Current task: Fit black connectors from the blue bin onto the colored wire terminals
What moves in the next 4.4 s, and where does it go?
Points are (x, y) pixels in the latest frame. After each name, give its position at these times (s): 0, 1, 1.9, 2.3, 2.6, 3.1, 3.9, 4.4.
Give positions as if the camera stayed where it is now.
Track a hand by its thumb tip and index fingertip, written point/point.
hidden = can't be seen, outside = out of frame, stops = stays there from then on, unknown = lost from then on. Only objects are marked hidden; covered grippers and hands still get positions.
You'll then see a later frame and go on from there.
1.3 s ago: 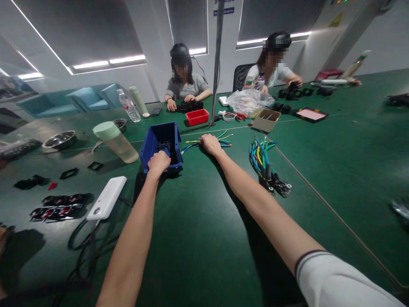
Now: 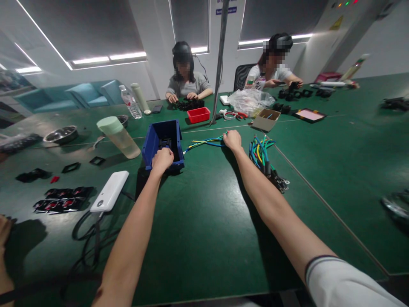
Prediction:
red wire with ring terminal: hidden (226, 160) (226, 185) (227, 177) stops
left hand: (171, 156)/(174, 156) (167, 140)/(168, 140) (202, 173)/(200, 174) (207, 172)/(205, 174) (205, 172)/(203, 174) (208, 177)/(207, 176) stops
right hand: (225, 134)/(228, 136) (236, 144)/(230, 152) (236, 174)/(238, 177) (235, 176)/(238, 177) (233, 179)/(238, 177) (236, 176)/(241, 175) stops

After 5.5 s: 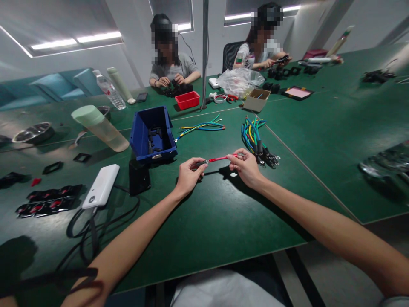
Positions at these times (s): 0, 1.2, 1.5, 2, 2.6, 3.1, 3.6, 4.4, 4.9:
red wire with ring terminal: (219, 159) (220, 170) (221, 165) (221, 169) (219, 169) stops
black connector sleeve: (204, 162) (211, 170) (212, 165) (212, 168) (211, 170) (213, 171) (212, 169) stops
left hand: (208, 166)/(206, 162) (215, 175)/(214, 170) (212, 170)/(211, 166) (212, 172)/(213, 168) stops
right hand: (229, 157)/(235, 156) (219, 175)/(220, 175) (220, 169)/(221, 168) (220, 171)/(220, 171) (218, 174)/(217, 174) (219, 175)/(218, 174) (218, 173)/(218, 172) (218, 172)/(216, 170) (218, 172)/(214, 170)

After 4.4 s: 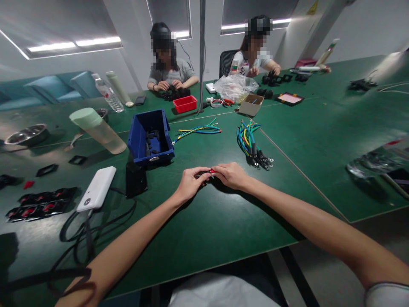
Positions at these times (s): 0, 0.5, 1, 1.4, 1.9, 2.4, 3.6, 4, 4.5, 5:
right hand: (214, 174)/(212, 172) (214, 174)/(211, 172) (214, 175)/(212, 174) (215, 176)/(213, 173) (214, 178)/(215, 178) (218, 173)/(219, 174) (217, 176)/(219, 177) stops

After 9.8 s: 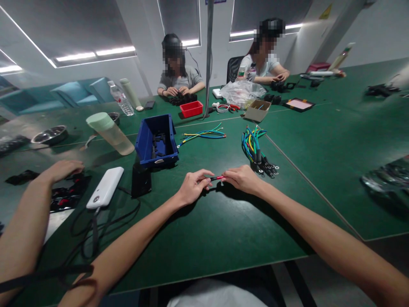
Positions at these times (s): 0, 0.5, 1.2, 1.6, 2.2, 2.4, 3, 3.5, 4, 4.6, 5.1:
red wire with ring terminal: (221, 177) (233, 163) (228, 164) (230, 163) (230, 165) (229, 166) (226, 168) (220, 172) stops
black connector sleeve: (213, 178) (192, 157) hidden hidden hidden hidden hidden hidden hidden hidden hidden
left hand: (211, 180)/(214, 178) (190, 159)/(191, 154) (157, 152)/(160, 150) (160, 154)/(163, 153) (161, 142)/(160, 141) (168, 142)/(167, 140) (207, 177)/(205, 173) (205, 178)/(207, 177) (201, 174)/(202, 171) (203, 175)/(204, 172) (204, 177)/(205, 174)
right hand: (223, 179)/(226, 180) (235, 167)/(235, 168) (232, 168)/(233, 170) (234, 167)/(235, 169) (233, 169)/(234, 171) (232, 170)/(234, 172) (230, 171)/(231, 174) (222, 175)/(225, 176) (217, 172)/(221, 172) (219, 173)/(223, 174) (218, 175)/(222, 176)

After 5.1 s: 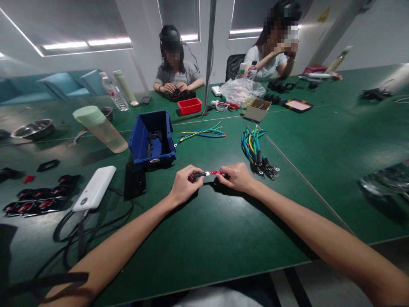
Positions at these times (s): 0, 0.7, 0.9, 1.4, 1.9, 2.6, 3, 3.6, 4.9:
black connector sleeve: (200, 174) (199, 175) (200, 175) (201, 177) (203, 179) (204, 180) (205, 181) (207, 181) (210, 180)
left hand: (202, 178)/(204, 175) (202, 178)/(203, 176) (202, 179)/(203, 176) (204, 181)/(205, 178) (208, 183)/(206, 179) (208, 185)/(208, 181) stops

